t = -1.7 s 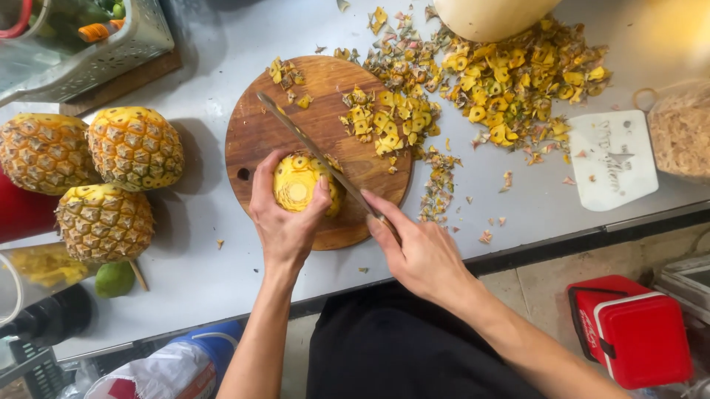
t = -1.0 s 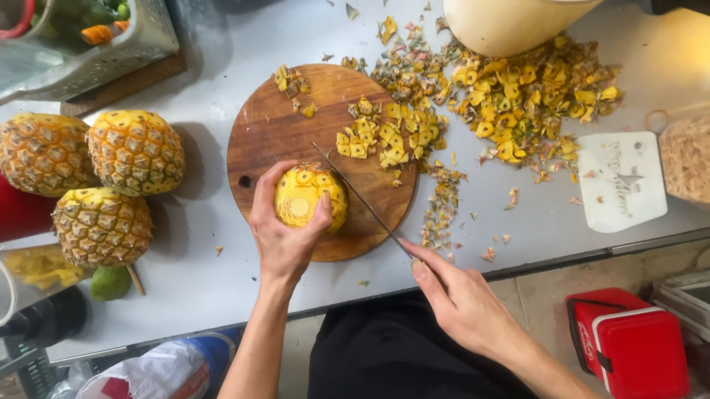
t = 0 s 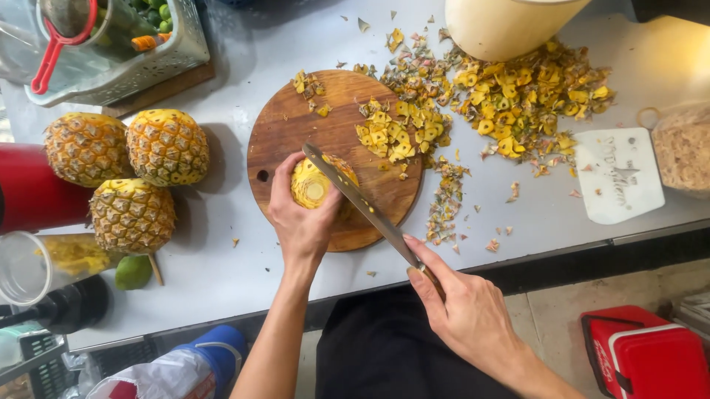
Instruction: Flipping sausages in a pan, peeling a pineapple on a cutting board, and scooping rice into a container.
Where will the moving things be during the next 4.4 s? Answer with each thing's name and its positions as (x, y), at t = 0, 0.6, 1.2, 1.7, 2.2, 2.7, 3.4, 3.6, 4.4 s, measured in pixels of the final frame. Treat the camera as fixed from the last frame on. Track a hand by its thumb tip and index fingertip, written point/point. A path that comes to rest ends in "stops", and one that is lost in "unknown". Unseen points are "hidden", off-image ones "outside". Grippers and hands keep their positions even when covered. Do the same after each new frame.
long kitchen knife: (369, 212) (352, 175) (369, 188) (364, 202) (337, 176) (377, 203) (376, 198) (356, 170) (362, 216)
left hand: (335, 183)/(308, 155) (340, 182)/(308, 154) (342, 187)/(310, 153) (341, 191)/(313, 157) (341, 191)/(311, 159) (341, 191)/(312, 158) (343, 192)/(310, 155) (343, 193)/(312, 156) (339, 192)/(315, 168)
right hand: (416, 275)/(410, 235) (397, 235)/(386, 211) (404, 224)/(391, 221) (411, 263)/(404, 227) (385, 247)/(383, 208) (418, 264)/(405, 236) (417, 246)/(402, 232) (400, 221)/(385, 210) (412, 282)/(406, 242)

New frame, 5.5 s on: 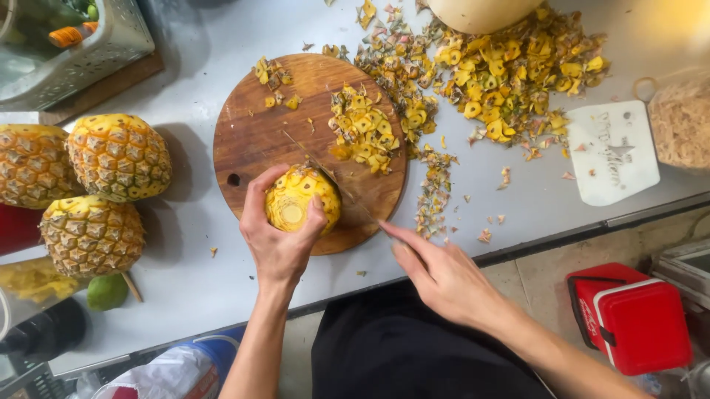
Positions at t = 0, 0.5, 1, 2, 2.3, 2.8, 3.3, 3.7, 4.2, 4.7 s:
long kitchen knife: (344, 191) (384, 185) (344, 219) (350, 209) (357, 207) (346, 209) (309, 195) (340, 205) (319, 191) (356, 209)
left hand: (318, 204)/(285, 170) (326, 212)/(292, 155) (315, 202)/(286, 176) (315, 202)/(282, 170) (314, 203)/(288, 173) (313, 209)/(280, 165) (311, 212)/(282, 177) stops
right hand: (397, 246)/(379, 226) (415, 233)/(404, 215) (394, 282)/(388, 237) (395, 262)/(381, 232) (400, 256)/(385, 229) (402, 271)/(392, 230) (368, 265)/(365, 220) (394, 271)/(385, 231) (379, 256)/(371, 216) (402, 269)/(389, 239)

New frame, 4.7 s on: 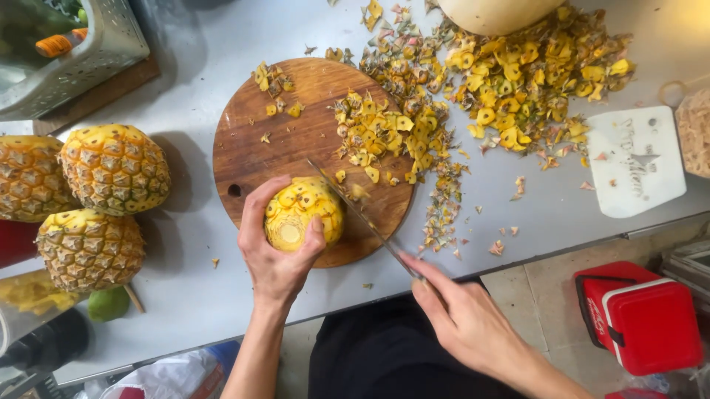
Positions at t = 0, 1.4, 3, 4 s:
peeled pineapple: (303, 213) (275, 191) hidden hidden
long kitchen knife: (364, 218) (449, 111) hidden hidden
left hand: (316, 220)/(289, 185) (305, 223)/(255, 162) (665, 215)/(682, 191) outside
right hand: (413, 283)/(398, 249) (475, 172)/(466, 161) outside outside

